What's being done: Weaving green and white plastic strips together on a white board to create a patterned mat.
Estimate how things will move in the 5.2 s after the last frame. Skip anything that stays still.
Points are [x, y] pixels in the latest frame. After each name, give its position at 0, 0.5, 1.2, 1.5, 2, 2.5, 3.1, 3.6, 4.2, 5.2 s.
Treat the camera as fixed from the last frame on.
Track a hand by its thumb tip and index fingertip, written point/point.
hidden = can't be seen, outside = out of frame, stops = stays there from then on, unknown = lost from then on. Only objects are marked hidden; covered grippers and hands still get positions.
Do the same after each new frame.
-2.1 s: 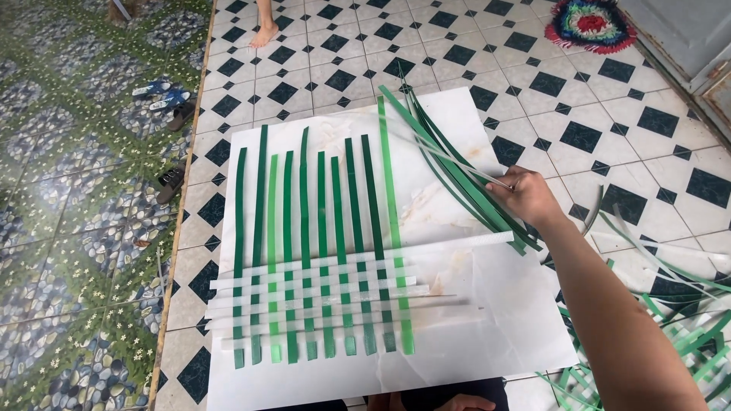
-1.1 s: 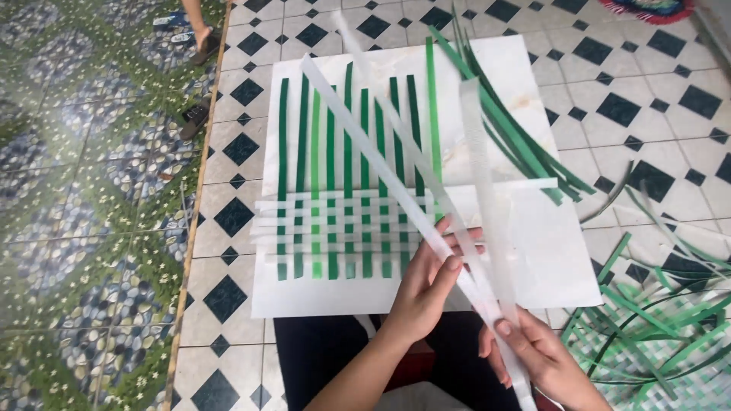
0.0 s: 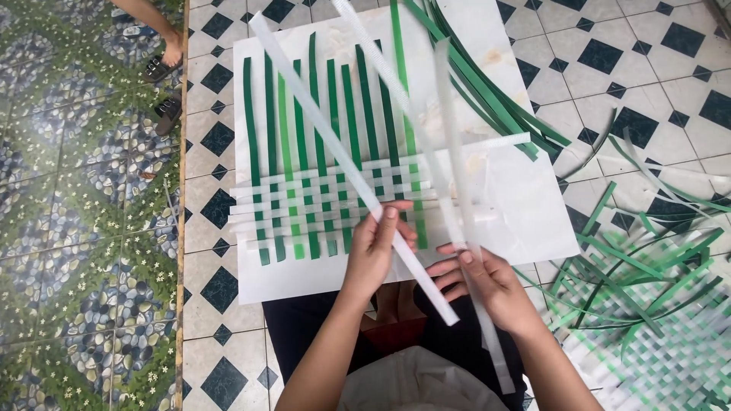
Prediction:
translucent white plastic strip: [354, 174] [356, 221] [344, 201] [329, 201] [251, 151] [367, 150] [373, 150] [363, 156] [378, 100] [509, 131]
pair of white plastic strips: [457, 205] [512, 32] [468, 53] [460, 60] stops
left hand: [391, 210]/[411, 206] [362, 245]/[397, 250] [359, 247]/[393, 250] [336, 245]/[373, 255] [329, 153]/[334, 143] [304, 202]/[298, 186] [335, 191]/[313, 170] [336, 196]/[299, 169] [330, 189]/[299, 170] [334, 191]/[312, 164]
right hand: [464, 253]/[438, 254] [538, 58]/[527, 61] [482, 76]/[491, 75] [484, 55]/[504, 58] [374, 157]/[366, 158] [423, 130]/[423, 134] [331, 164]/[324, 154] [327, 169]/[323, 162] [350, 107]/[339, 108] [497, 132]/[504, 132]

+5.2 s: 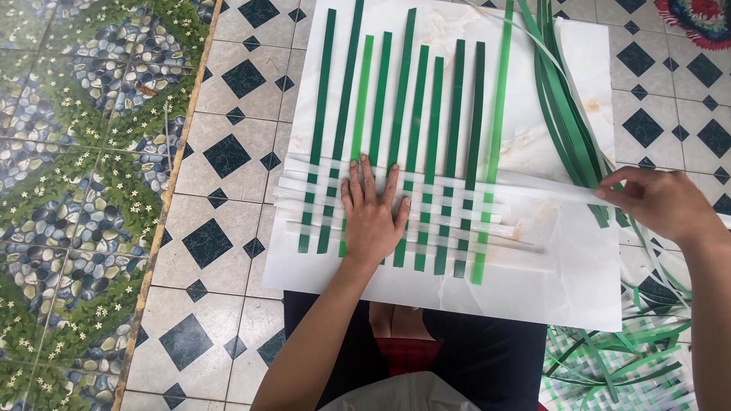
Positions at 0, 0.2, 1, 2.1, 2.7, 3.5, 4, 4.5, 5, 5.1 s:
translucent white plastic strip: [611, 196] [613, 191] [631, 187] [620, 189] [604, 206] [613, 207] [615, 200] stops
left hand: [409, 198]/[396, 162] [410, 198]/[398, 163] [485, 202]/[482, 173] [477, 202]/[478, 176] stops
right hand: [600, 194]/[603, 194] [584, 182]/[576, 185] [578, 180]/[583, 190] [524, 169]/[520, 170] [505, 163]/[506, 168] [504, 161]/[501, 170] [502, 183]/[516, 153] [486, 244]/[498, 166] [474, 268]/[496, 171] [467, 254]/[498, 161]

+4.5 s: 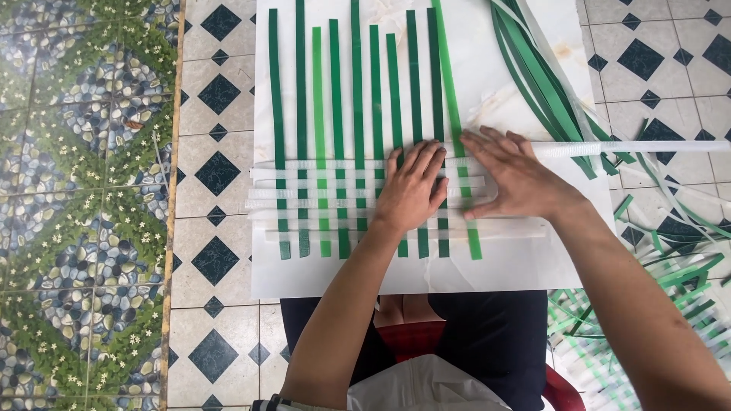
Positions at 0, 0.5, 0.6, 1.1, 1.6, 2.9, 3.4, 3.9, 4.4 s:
translucent white plastic strip: [588, 147] [582, 146] [583, 147] [585, 147] [582, 149] [562, 152] [566, 147] [561, 157] [559, 153]
left hand: [445, 181]/[444, 151] [444, 181]/[443, 152] [444, 180]/[441, 151] [414, 173]/[413, 127] [416, 178]/[404, 122] [404, 147]/[406, 141] [407, 143]/[406, 147] [401, 145]/[404, 147] [399, 150]/[406, 138]
right hand: [458, 221]/[459, 138] [452, 247]/[459, 144] [440, 234]/[459, 133] [443, 170]/[438, 151] [445, 171]/[443, 147] [441, 174]/[438, 150] [442, 174]/[437, 149] [443, 174]/[442, 149] [441, 177]/[447, 151]

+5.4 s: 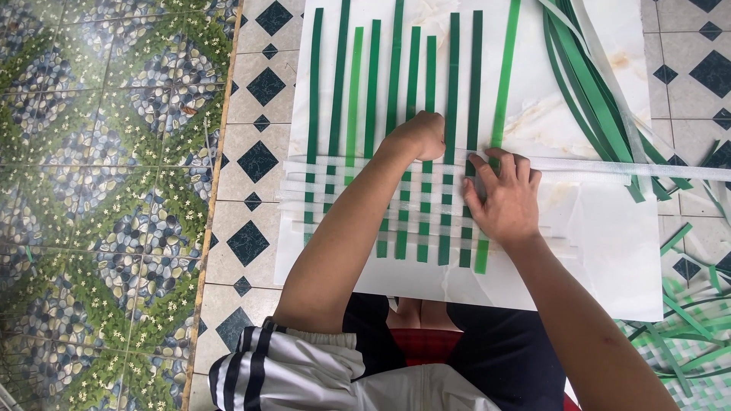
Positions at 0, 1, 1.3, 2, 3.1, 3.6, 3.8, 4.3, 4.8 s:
translucent white plastic strip: [588, 166] [574, 163] [569, 162] [560, 161] [556, 160] [544, 156] [543, 157] [545, 158] [551, 156]
left hand: [438, 146]/[434, 155] [426, 188]/[436, 123] [426, 190]/[443, 125] [403, 138]/[392, 117] [427, 155]/[400, 134] [390, 161]/[396, 145] [395, 159]/[397, 147] stops

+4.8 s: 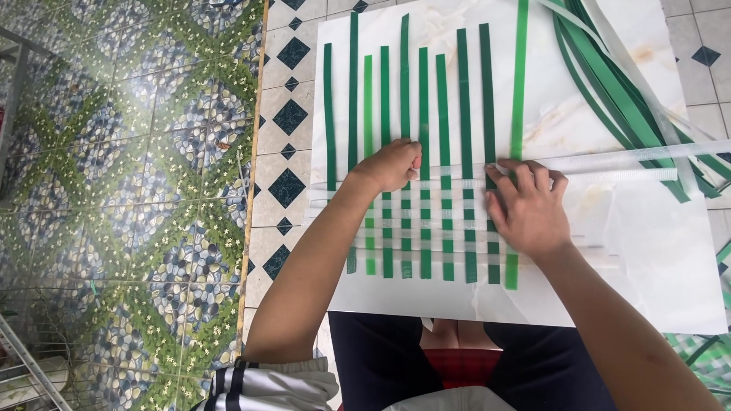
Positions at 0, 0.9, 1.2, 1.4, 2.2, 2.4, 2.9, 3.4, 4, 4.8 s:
left hand: [413, 178]/[412, 171] [410, 177]/[411, 169] [410, 177]/[411, 169] [408, 177]/[411, 163] [402, 169]/[406, 164] [403, 173]/[409, 168] [401, 162]/[406, 175] [400, 162]/[404, 174] [405, 165]/[403, 166] [368, 147]/[369, 137]

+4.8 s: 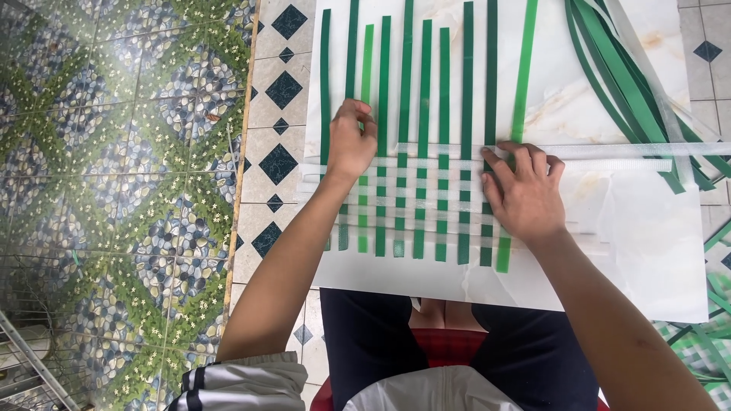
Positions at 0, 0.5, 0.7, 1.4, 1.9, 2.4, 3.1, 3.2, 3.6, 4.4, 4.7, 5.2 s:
translucent white plastic strip: [562, 151] [559, 149] [557, 149] [548, 149] [527, 150] [526, 151] [527, 149] [527, 150] [524, 149] [524, 149] [521, 149] [514, 150]
left hand: [365, 121]/[367, 111] [401, 147]/[374, 126] [399, 150]/[372, 124] [406, 150]/[377, 119] [379, 129]/[375, 130] [384, 135]/[370, 138] [370, 156]/[370, 146] [371, 155]/[371, 146] [372, 153]/[372, 146] [363, 166]/[368, 148] [362, 165]/[367, 149] [356, 152]/[364, 136]

